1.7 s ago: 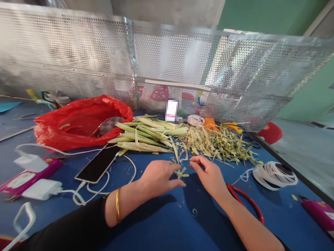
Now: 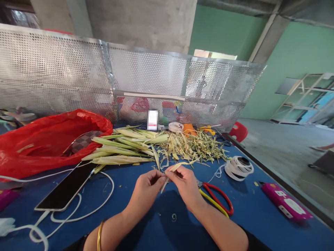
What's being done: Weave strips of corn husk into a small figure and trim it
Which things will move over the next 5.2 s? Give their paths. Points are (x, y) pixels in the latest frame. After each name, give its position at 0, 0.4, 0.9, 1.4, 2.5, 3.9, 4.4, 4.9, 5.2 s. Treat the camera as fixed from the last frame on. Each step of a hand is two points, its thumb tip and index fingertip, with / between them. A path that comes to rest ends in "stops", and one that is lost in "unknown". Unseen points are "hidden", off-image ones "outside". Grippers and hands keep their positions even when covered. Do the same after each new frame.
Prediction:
pale corn husk strip: (172, 169) (171, 170) (174, 167) (174, 167) (175, 170) (180, 165) (182, 164) (175, 157) (175, 151)
red and yellow handled scissors: (210, 192) (210, 192) (210, 192) (210, 192) (210, 192) (210, 192) (210, 192) (202, 188) (206, 183)
left hand: (168, 176)/(165, 185) (169, 177)/(167, 180) (169, 178)/(167, 187) (165, 174)/(165, 182) (171, 177)/(165, 189) (175, 174)/(179, 169) (177, 167)/(175, 171) (175, 158)/(171, 163) (176, 153)/(172, 157)
right hand: (167, 172)/(166, 173) (170, 169)/(169, 171) (164, 174)/(168, 176) (165, 171)/(165, 176) (185, 156)/(185, 160) (178, 166)/(175, 168) (182, 164)/(180, 169) (217, 203)/(205, 184) (210, 191)/(202, 172)

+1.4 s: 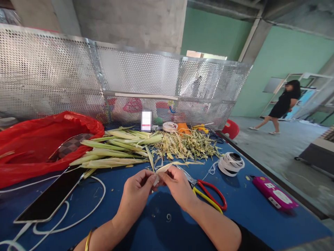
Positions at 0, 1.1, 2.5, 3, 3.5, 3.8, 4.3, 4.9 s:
pale corn husk strip: (167, 167) (168, 170) (173, 165) (175, 164) (168, 157) (167, 151) (169, 145) (175, 152)
red and yellow handled scissors: (202, 190) (202, 190) (202, 190) (202, 190) (196, 186) (200, 181) (199, 178) (194, 178)
left hand: (158, 175)/(158, 183) (164, 177)/(158, 190) (167, 174)/(171, 168) (170, 166)/(168, 171) (168, 158)/(164, 164) (168, 153)/(165, 157) (172, 145)/(169, 151) (177, 154)/(175, 159)
right hand: (158, 172)/(158, 177) (178, 155)/(178, 159) (171, 165)/(168, 168) (175, 163)/(173, 169) (211, 200)/(199, 182) (204, 189)/(196, 170) (189, 180)/(189, 166) (185, 177)/(184, 167)

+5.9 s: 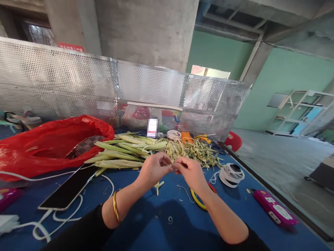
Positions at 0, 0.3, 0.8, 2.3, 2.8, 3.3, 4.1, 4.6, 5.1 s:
pale corn husk strip: (173, 165) (172, 166) (168, 163) (176, 168) (177, 170) (177, 167) (167, 164) (172, 155) (176, 147)
red and yellow handled scissors: (200, 192) (200, 192) (200, 192) (200, 192) (200, 192) (200, 192) (196, 183) (198, 181) (205, 182)
left hand: (173, 167)/(171, 166) (164, 163)/(164, 166) (175, 165)/(170, 170) (174, 169)/(174, 176) (176, 170)/(174, 175) (176, 167)/(174, 171) (171, 162)/(170, 167) (174, 155)/(171, 159) (177, 148)/(174, 151)
right hand: (175, 163)/(174, 167) (180, 166)/(179, 168) (175, 169)/(174, 172) (174, 168)/(175, 167) (180, 164)/(179, 164) (179, 163)/(178, 164) (202, 191)/(198, 182) (203, 189)/(197, 174) (198, 187)/(197, 171)

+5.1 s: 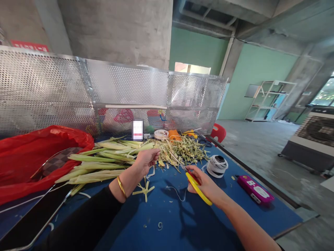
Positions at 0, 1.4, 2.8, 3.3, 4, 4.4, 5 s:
pale corn husk strip: (161, 149) (143, 182) (140, 177) (144, 178) (151, 177) (151, 178) (150, 180)
red and yellow handled scissors: (192, 181) hidden (179, 182) stops
left hand: (162, 150)/(160, 154) (147, 173)/(143, 180) (145, 176)/(142, 186) (149, 179)/(146, 186) (150, 180)/(149, 184) (153, 183)/(151, 183) (153, 181)/(151, 186)
right hand: (186, 187)/(185, 170) (165, 173)/(166, 171) (154, 185)/(145, 180) (152, 185)/(147, 189) (152, 183)/(155, 177) (153, 183)/(155, 177) (153, 183)/(155, 185)

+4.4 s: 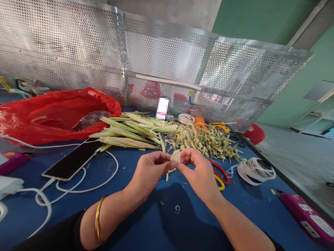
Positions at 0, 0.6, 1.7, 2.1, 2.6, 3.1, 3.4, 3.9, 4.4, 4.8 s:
pale corn husk strip: (175, 158) (174, 158) (169, 151) (170, 153) (172, 151) (173, 150) (174, 154) (178, 154) (180, 157) (176, 155)
left hand: (179, 163)/(175, 162) (179, 161)/(174, 166) (175, 160)/(168, 163) (177, 161)/(170, 166) (177, 161)/(174, 170) stops
right hand: (177, 163)/(180, 157) (177, 163)/(178, 166) (178, 164)/(171, 165) (178, 165)/(172, 166) (178, 162)/(176, 167) stops

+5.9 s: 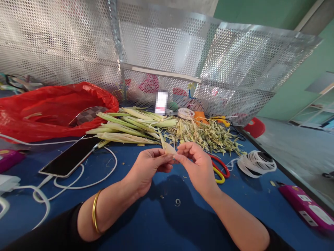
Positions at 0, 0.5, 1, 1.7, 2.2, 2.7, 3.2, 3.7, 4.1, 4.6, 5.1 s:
pale corn husk strip: (169, 149) (172, 146) (176, 149) (173, 149) (172, 146) (175, 148) (172, 146) (174, 147) stops
right hand: (176, 155)/(179, 152) (179, 155)/(176, 159) (177, 156)/(179, 156) (178, 156)/(176, 158) (178, 155)/(176, 158) (179, 155)/(177, 157) (178, 154)/(175, 156) (178, 156)/(177, 157) (178, 156)/(175, 157) (178, 156)/(177, 159) (179, 155)/(178, 152)

